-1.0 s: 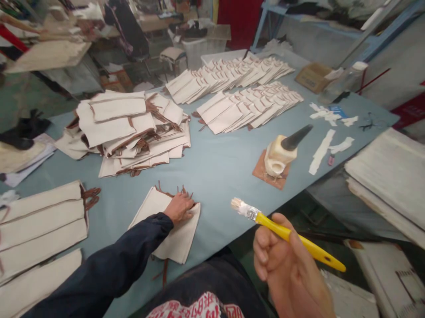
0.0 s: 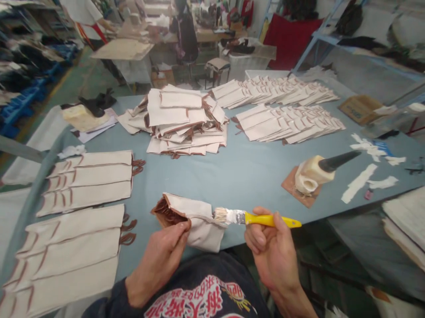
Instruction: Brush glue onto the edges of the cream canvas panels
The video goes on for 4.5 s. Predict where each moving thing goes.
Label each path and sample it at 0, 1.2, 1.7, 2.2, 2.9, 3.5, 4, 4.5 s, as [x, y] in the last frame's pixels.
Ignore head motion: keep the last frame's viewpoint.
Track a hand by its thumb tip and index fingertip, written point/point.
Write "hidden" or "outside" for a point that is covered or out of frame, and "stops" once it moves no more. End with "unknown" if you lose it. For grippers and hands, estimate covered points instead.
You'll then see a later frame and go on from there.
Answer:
yellow-handled glue brush: [256, 219] [284, 200] [289, 219] [288, 232] [305, 245] [264, 203] [260, 202] [266, 217]
cream canvas panel with brown trim: [194, 221] [243, 221] [248, 235] [242, 240] [221, 216] [214, 209] [212, 208] [214, 211]
left hand: [188, 232]/[195, 231] [231, 232]/[240, 216] [229, 240]/[231, 238] [214, 246]/[223, 253] [223, 234]/[239, 239] [218, 226]/[235, 223] [217, 225]/[229, 224] [219, 226]/[227, 236]
right hand: [275, 208]/[253, 213] [280, 194]/[266, 205] [291, 221]/[271, 229] [279, 222]/[265, 230] [298, 257]/[276, 260] [264, 191]/[253, 205] [260, 185]/[253, 199] [263, 199]/[258, 214]

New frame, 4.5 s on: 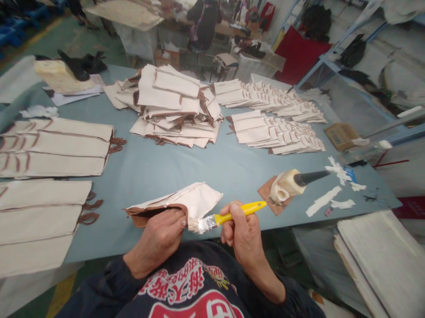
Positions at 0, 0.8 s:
right hand: [227, 200]/[221, 213] [222, 216]/[210, 227]

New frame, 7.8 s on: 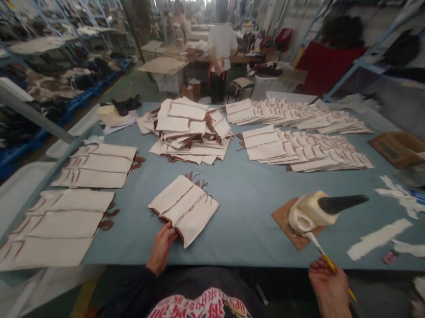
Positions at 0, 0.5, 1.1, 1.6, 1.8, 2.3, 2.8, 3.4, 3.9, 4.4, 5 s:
yellow-handled glue brush: [329, 261] [245, 228] [218, 216] [215, 218] [216, 223] [223, 232] [227, 243] [204, 271] [195, 256] [231, 217] [206, 233]
cream canvas panel with brown trim: hidden [186, 207] [182, 211] [187, 238] [187, 243] [201, 258] [199, 254] [170, 233] [170, 235] [184, 226] [173, 210]
right hand: [326, 250]/[327, 257] [250, 223]/[244, 224] [220, 209]/[214, 214] [215, 216]/[207, 221] [215, 224]/[204, 227] [222, 230]/[211, 232] [225, 247]/[213, 245] [202, 254]/[196, 264] [196, 242]/[191, 253] [233, 206]/[224, 216] [203, 225]/[194, 233]

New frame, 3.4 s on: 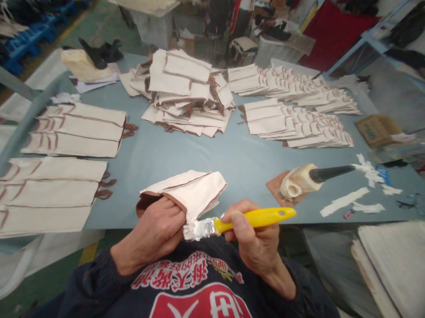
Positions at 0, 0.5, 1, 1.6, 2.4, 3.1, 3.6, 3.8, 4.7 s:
yellow-handled glue brush: [238, 222] [225, 211] [258, 176] [238, 189] [221, 185] [241, 191] [231, 185] [225, 183] [217, 155]
cream canvas panel with brown trim: [186, 196] [186, 198] [201, 189] [192, 172] [185, 153] [181, 156] [179, 179] [179, 180] [161, 185]
left hand: [184, 219]/[190, 229] [184, 216]/[195, 223] [182, 192]/[178, 195] [175, 176]/[171, 172] [173, 159]/[174, 154] [173, 178]/[177, 182] [161, 197]/[164, 193] [159, 185]/[164, 187] [160, 177]/[174, 165]
right hand: [234, 208]/[226, 217] [226, 198]/[219, 209] [261, 165]/[249, 176] [235, 181]/[223, 191] [220, 176]/[209, 183] [244, 177]/[237, 190] [235, 173]/[229, 184] [229, 171]/[224, 183] [208, 149]/[195, 155]

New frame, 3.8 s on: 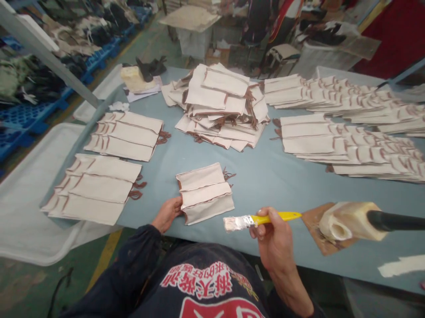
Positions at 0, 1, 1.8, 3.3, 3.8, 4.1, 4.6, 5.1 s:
yellow-handled glue brush: [262, 219] [290, 227] [270, 257] [269, 251] [293, 245] [291, 191] [275, 186] [297, 197]
cream canvas panel with brown trim: [205, 193] [199, 219] [207, 230] [206, 203] [210, 206] [214, 210] [238, 227] [239, 213]
left hand: [185, 196]/[188, 198] [199, 210]/[214, 197] [206, 226]/[209, 227] [201, 222]/[211, 231] [203, 220]/[212, 227] [203, 224]/[210, 243] [217, 241]/[233, 239] [216, 209]/[220, 190]
right hand: [270, 208]/[259, 216] [276, 214]/[256, 216] [252, 239]/[238, 246] [264, 239]/[251, 246] [284, 227]/[267, 238] [281, 184]/[270, 174] [271, 184]/[259, 178] [287, 193]/[274, 183]

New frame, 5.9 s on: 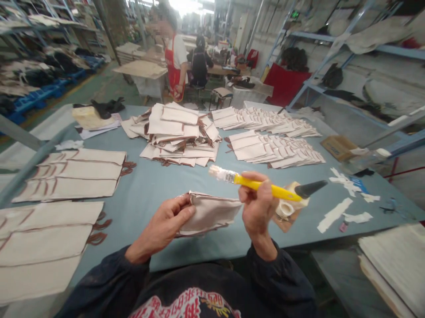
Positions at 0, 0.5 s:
yellow-handled glue brush: [252, 184] [262, 211]
cream canvas panel with brown trim: [206, 214] [215, 233]
left hand: [198, 207]/[205, 205] [208, 221]/[214, 211]
right hand: [261, 182]/[239, 178] [249, 205]/[237, 210]

